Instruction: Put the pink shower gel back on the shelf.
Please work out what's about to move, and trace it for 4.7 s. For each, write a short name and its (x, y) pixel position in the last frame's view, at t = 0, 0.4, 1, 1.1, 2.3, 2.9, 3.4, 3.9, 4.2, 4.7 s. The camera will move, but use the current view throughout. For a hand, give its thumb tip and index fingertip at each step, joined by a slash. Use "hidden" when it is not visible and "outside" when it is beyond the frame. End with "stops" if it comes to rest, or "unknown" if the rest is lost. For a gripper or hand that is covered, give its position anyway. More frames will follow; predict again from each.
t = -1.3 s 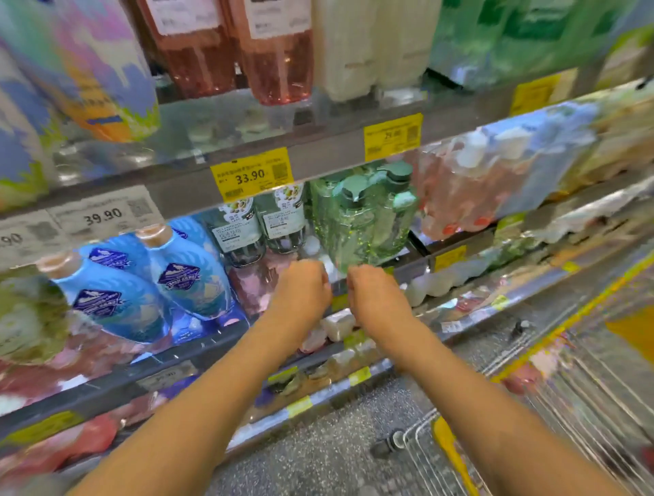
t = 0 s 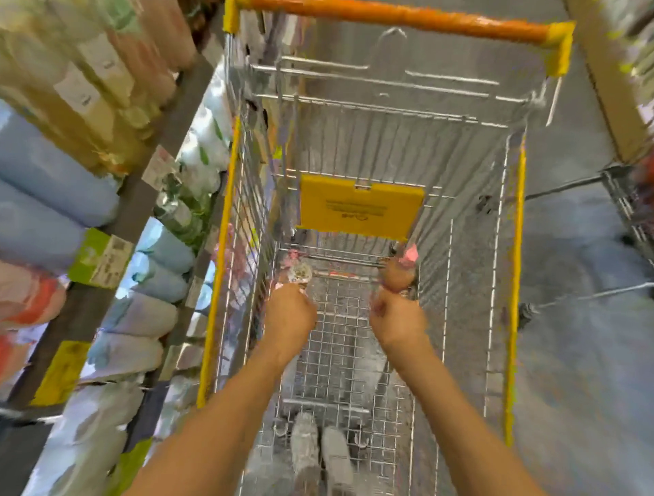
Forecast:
left hand: (304, 301)/(301, 319) (313, 290)/(278, 281) (310, 302)/(274, 273) (311, 302)/(276, 273) unknown
right hand: (378, 307)/(371, 317) (375, 288)/(396, 282) (380, 273)/(404, 265) (371, 281)/(394, 268) unknown

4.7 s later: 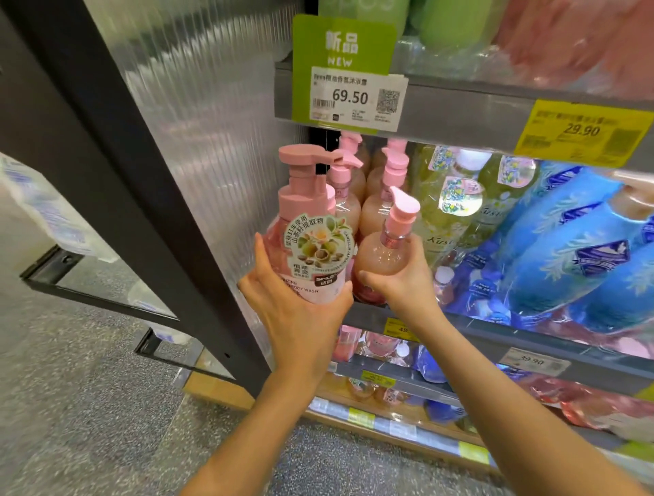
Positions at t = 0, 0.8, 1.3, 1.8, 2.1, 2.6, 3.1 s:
pink pump bottle with white label and round sticker: (310, 254) (450, 214) hidden hidden hidden outside outside
round peach-pink pump bottle: (383, 259) outside hidden hidden hidden hidden hidden
left hand: (352, 284)/(258, 235) (558, 280)/(374, 147) unknown
right hand: (356, 273)/(388, 233) (441, 372)/(451, 253) unknown

